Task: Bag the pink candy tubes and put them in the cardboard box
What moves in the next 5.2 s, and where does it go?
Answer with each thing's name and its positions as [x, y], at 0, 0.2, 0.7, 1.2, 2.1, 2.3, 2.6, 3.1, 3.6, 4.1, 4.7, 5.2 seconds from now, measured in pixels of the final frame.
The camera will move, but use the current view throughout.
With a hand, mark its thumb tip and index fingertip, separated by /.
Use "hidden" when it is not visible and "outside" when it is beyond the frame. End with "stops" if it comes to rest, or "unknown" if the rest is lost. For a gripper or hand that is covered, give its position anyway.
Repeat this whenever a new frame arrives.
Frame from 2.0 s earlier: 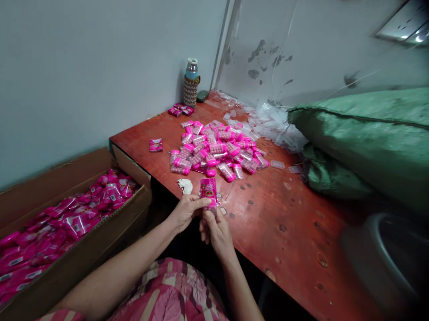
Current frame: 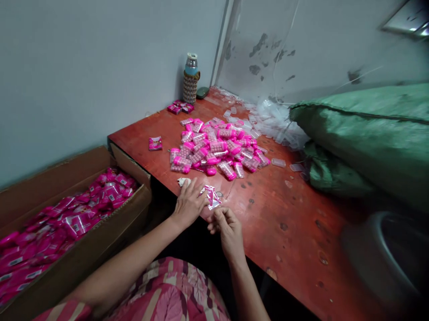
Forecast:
pink wrapper bag: [211, 196] [212, 196] [212, 192] [197, 197] [201, 188] [201, 191] [202, 190] [205, 191] [205, 190] [208, 193] [205, 198] [147, 187]
pink-capped candy tube: [227, 170] [227, 170] [227, 170] [225, 167] [214, 208] [213, 209] [210, 209] [211, 209] [212, 208] [213, 207] [209, 210] [152, 188]
left hand: [210, 202]/[214, 193] [208, 201]/[213, 195] [209, 201]/[208, 189] [199, 198]/[199, 202] [199, 188]/[199, 189] [202, 191]/[202, 193] [206, 195]/[205, 193] [209, 198]/[209, 203] [206, 196]/[207, 202] [211, 202]/[210, 207] [211, 207]/[210, 216] [158, 196]/[171, 193]
right hand: [217, 209]/[215, 215] [221, 207]/[218, 210] [218, 198]/[221, 191] [235, 173]/[223, 165] [220, 213]/[216, 213] [219, 212]/[216, 212] [212, 213]/[211, 212] [212, 214]/[213, 214] [213, 214]/[212, 214] [214, 215]/[213, 214] [216, 216]/[213, 212] [210, 211]/[209, 214]

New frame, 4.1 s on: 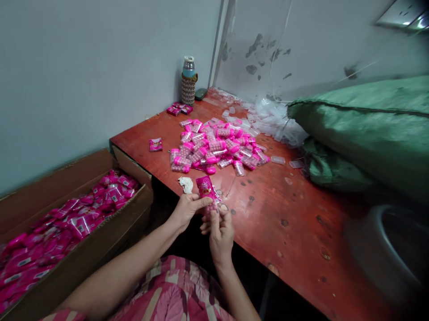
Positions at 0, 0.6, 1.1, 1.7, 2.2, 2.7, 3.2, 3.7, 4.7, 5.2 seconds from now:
pink wrapper bag: [206, 190] [204, 194] [147, 184] hidden hidden hidden hidden hidden hidden hidden
pink-capped candy tube: [212, 204] [208, 206] [152, 186] hidden hidden hidden hidden hidden hidden hidden
pink wrapper bag: hidden hidden [209, 194] [209, 194] [216, 191] [207, 190] [198, 189] [208, 191] [210, 189] [207, 192]
pink-capped candy tube: [239, 168] [239, 168] [239, 168] [239, 168] [239, 168] [238, 167] [225, 202] [213, 211] stops
left hand: [210, 200]/[210, 205] [210, 204]/[210, 213] [159, 194]/[171, 191] [206, 197]/[211, 193] [210, 201]/[213, 191] unknown
right hand: [214, 211]/[213, 212] [215, 213]/[212, 209] [210, 208]/[209, 212] [221, 207]/[218, 212] [221, 193]/[223, 188] [232, 171]/[238, 168] [225, 204]/[221, 209] [211, 216]/[208, 220] [213, 212]/[209, 212] [213, 217]/[210, 219]

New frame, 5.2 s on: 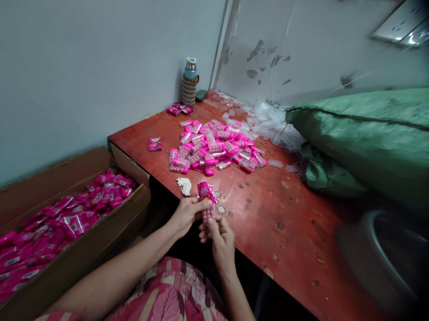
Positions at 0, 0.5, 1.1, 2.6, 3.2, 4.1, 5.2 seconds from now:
pink wrapper bag: [206, 193] [191, 192] hidden hidden hidden hidden hidden
pink-capped candy tube: [208, 210] [198, 201] hidden hidden hidden hidden hidden
pink wrapper bag: hidden [209, 193] [209, 193] [212, 209] [231, 197] [198, 187] [203, 187]
pink-capped candy tube: hidden hidden hidden hidden [261, 163] [209, 205] [217, 201]
left hand: [211, 203]/[210, 209] [192, 202]/[194, 208] [206, 197]/[209, 192] [216, 208]/[213, 215] [235, 194]/[230, 201] [195, 179]/[195, 181] [201, 182]/[200, 182]
right hand: [211, 219]/[208, 221] [209, 213]/[213, 215] [216, 211]/[213, 217] [237, 188]/[235, 187] [259, 164]/[260, 164] [207, 209]/[206, 211] [217, 206]/[216, 210]

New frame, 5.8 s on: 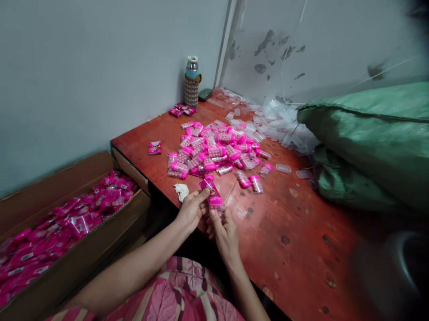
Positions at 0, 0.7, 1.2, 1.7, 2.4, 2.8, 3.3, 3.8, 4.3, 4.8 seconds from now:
pink wrapper bag: [209, 186] [213, 190] [207, 195] [205, 201] hidden hidden hidden hidden hidden hidden
pink-capped candy tube: [215, 207] [216, 204] [213, 207] [207, 211] hidden hidden hidden hidden hidden hidden
pink wrapper bag: hidden hidden hidden hidden [206, 201] [206, 201] [212, 199] [213, 208] [208, 200] [208, 195]
pink-capped candy tube: [256, 183] [256, 183] [256, 183] [256, 183] [256, 183] [256, 183] [256, 183] [256, 183] [262, 184] [221, 221]
left hand: [210, 191]/[209, 194] [219, 204]/[218, 209] [214, 204]/[215, 213] [212, 210]/[210, 218] [188, 197]/[188, 184] [198, 203]/[201, 190] [206, 206]/[211, 199] [215, 207]/[216, 210] [208, 200]/[208, 203] [207, 191]/[206, 194]
right hand: [214, 212]/[213, 212] [216, 213]/[215, 216] [210, 214]/[209, 220] [212, 216]/[213, 213] [217, 215]/[215, 220] [223, 217]/[221, 222] [221, 205]/[223, 199] [229, 198]/[228, 194] [262, 187]/[261, 187] [222, 225]/[217, 227]

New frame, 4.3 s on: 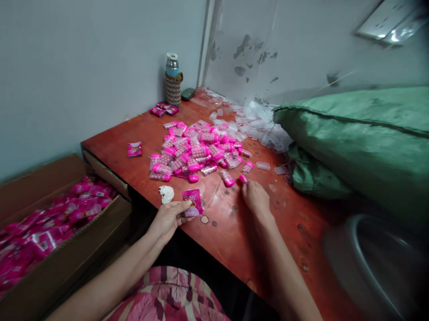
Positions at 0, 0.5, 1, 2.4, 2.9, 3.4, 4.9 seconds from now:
pink wrapper bag: [192, 202] [192, 196] [199, 196] [197, 206] hidden hidden hidden
pink-capped candy tube: [245, 182] [205, 222] [206, 216] [200, 217] hidden hidden hidden
pink wrapper bag: hidden hidden hidden hidden [194, 203] [197, 200] [187, 195]
pink-capped candy tube: [227, 178] [227, 178] [227, 178] [227, 178] [227, 178] [227, 178] [216, 210]
left hand: [192, 202]/[192, 205] [190, 193]/[190, 196] [203, 202]/[202, 204] [201, 217]/[199, 228] [188, 207]/[189, 195] [191, 206]/[197, 200] [185, 191]/[185, 192]
right hand: [244, 185]/[244, 185] [206, 227]/[201, 229] [206, 222]/[202, 222] [203, 222]/[207, 218] [204, 218]/[201, 221] [204, 208]/[207, 202] [217, 218]/[221, 207]

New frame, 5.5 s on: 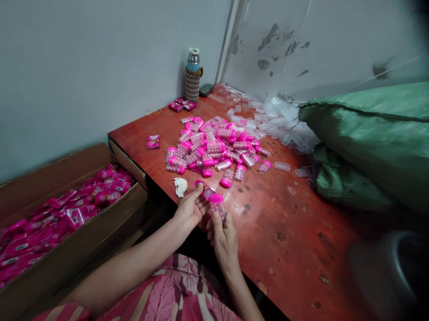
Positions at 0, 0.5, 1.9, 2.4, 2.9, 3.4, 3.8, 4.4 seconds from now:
pink wrapper bag: [204, 189] [206, 190] [213, 189] [215, 192] [212, 193] [208, 198] [187, 202] hidden
pink-capped candy tube: [217, 206] [215, 205] [216, 206] [218, 208] [216, 208] [212, 208] [193, 210] hidden
left hand: [202, 186]/[202, 187] [203, 186]/[204, 188] [218, 199]/[217, 203] [220, 206]/[219, 213] [217, 206]/[216, 213] [212, 211]/[210, 222] [193, 216]/[197, 223] [204, 201]/[207, 192]
right hand: [216, 213]/[213, 218] [214, 212]/[212, 219] [213, 214]/[209, 219] [213, 215]/[209, 220] [212, 214]/[210, 221] [213, 216]/[215, 217] [195, 214]/[202, 215] [213, 213]/[216, 220]

